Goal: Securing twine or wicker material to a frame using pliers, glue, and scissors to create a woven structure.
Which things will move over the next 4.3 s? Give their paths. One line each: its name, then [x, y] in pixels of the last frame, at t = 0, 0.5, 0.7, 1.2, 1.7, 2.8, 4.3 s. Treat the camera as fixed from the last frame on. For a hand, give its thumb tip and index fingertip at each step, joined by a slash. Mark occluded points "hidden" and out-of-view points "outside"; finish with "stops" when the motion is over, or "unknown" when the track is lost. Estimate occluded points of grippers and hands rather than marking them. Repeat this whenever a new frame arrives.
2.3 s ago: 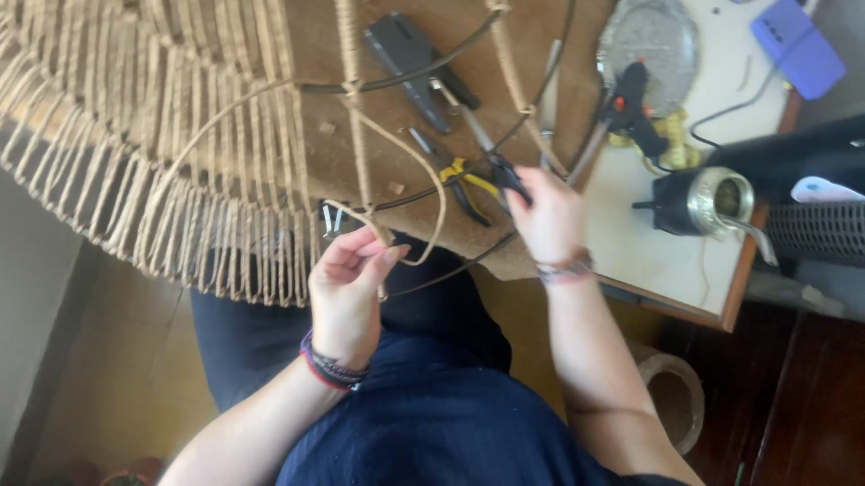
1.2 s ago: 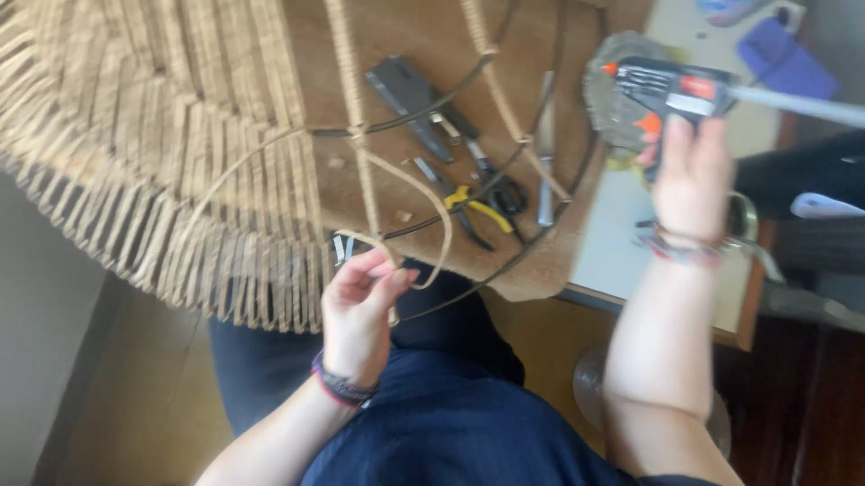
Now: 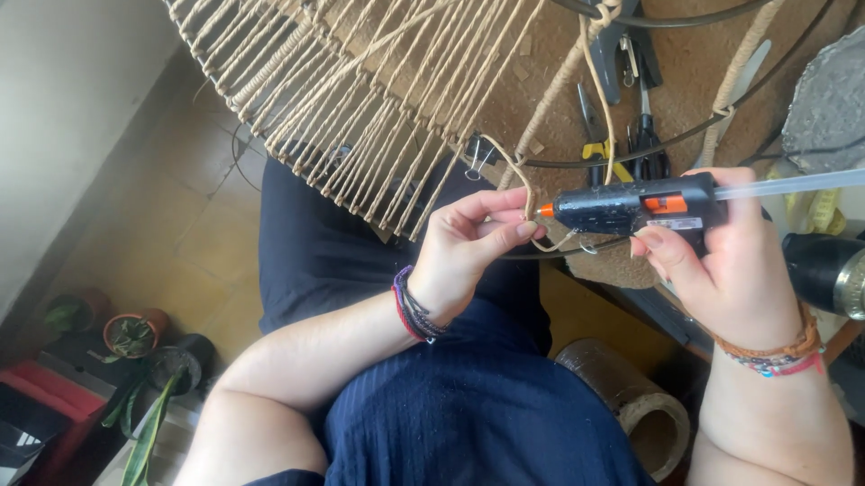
black and orange glue gun: [638, 208] [635, 205] [634, 204] [639, 199] [638, 195] [639, 213] [829, 151]
right hand: [651, 233]/[682, 184] [645, 231]/[679, 179] [643, 231]/[678, 180] [642, 226]/[684, 175] [640, 224]/[691, 172] [634, 237]/[689, 187] [813, 199]/[853, 144]

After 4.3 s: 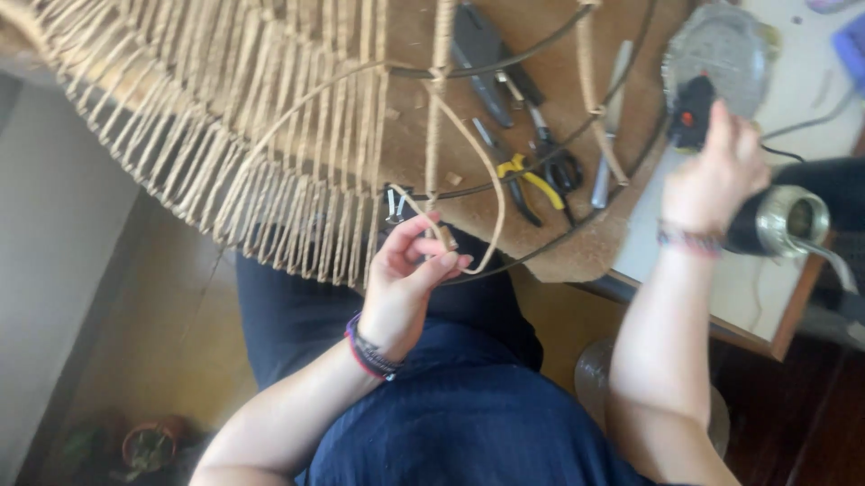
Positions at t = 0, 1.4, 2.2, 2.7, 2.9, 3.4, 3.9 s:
black and orange glue gun: [693, 115] [709, 127] stops
loose tan twine strand: [447, 240] [460, 261] [457, 267] [456, 264] [460, 262] [454, 266] [446, 266]
left hand: [445, 260]/[435, 215] [451, 243]/[465, 236] [422, 254]/[454, 212] [449, 235]/[439, 283] [456, 247]/[452, 278] [432, 236]/[440, 284] [411, 240]/[418, 287]
right hand: [701, 156]/[710, 103] [453, 266]/[465, 269] [457, 274]/[466, 275] [457, 267]/[465, 270] [459, 265]/[467, 269] [457, 270]/[463, 271] [453, 272]/[455, 272]

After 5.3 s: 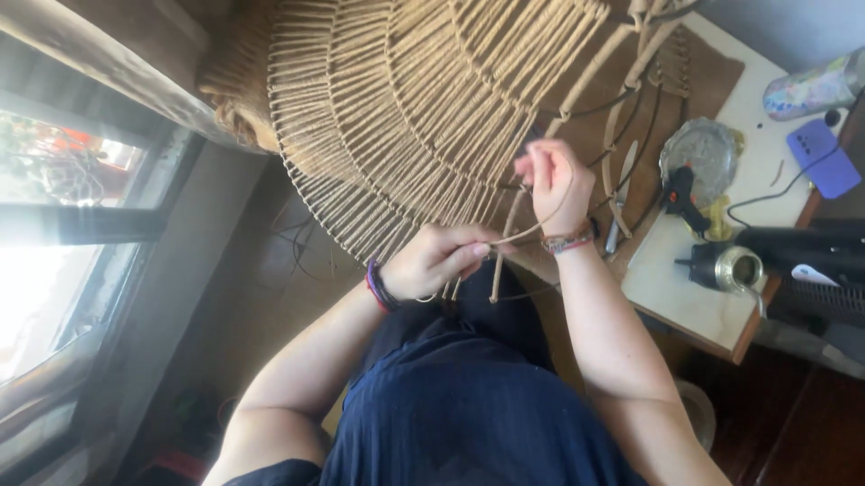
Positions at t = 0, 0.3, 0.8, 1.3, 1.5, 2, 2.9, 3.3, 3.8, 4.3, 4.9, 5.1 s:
loose tan twine strand: [516, 238] [513, 272] [457, 252] [478, 252] [487, 243] [468, 247] [454, 231] [453, 234] [460, 201] [462, 199] [483, 154] [475, 147]
black binder clip: [462, 233] [462, 233] [462, 233] [483, 246] [553, 248] [576, 215] hidden hidden hidden hidden hidden hidden
left hand: [482, 249]/[506, 249] [465, 247]/[484, 255] [487, 167]/[504, 177] [516, 166]/[517, 182] [513, 168]/[515, 181] [491, 179]/[493, 193] [447, 237]/[453, 203] [435, 271]/[451, 234] [465, 254]/[454, 212] [467, 247]/[455, 213] [472, 187]/[469, 184] [468, 175]/[458, 185]
right hand: [535, 147]/[528, 149] [530, 150]/[522, 147] [509, 240]/[508, 229] [489, 252]/[491, 255] [569, 249]/[560, 255] [594, 216]/[591, 225] [453, 241]/[453, 234] [477, 259]/[453, 245] [459, 188]/[465, 192] [458, 191]/[465, 195] [496, 100]/[495, 117] [491, 103]/[487, 116]

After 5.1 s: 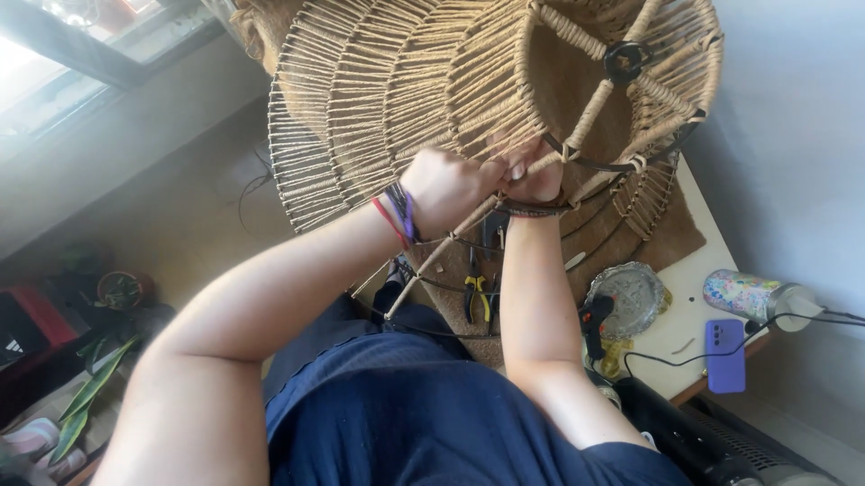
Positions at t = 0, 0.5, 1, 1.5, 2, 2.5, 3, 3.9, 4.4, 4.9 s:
loose tan twine strand: [507, 167] [475, 234] [539, 286] [511, 249] [532, 252] [511, 269] [532, 290] [509, 314] [480, 296] [454, 314]
left hand: [497, 178]/[483, 183] [458, 261]/[456, 269] [473, 259]/[472, 255] [501, 257]/[497, 241] [512, 243]/[497, 250] [510, 268]/[484, 274] [498, 289]/[467, 271] [483, 276]/[466, 262] [496, 264]/[482, 272] [500, 267]/[478, 288]
right hand: [535, 144]/[526, 152] [535, 197]/[530, 190] [629, 269]/[594, 258] [545, 270]/[540, 247] [578, 261]/[563, 227] [519, 284]/[510, 260] [556, 278]/[531, 260] [564, 307]/[545, 283] [476, 325]/[466, 326] [459, 333]/[454, 340]

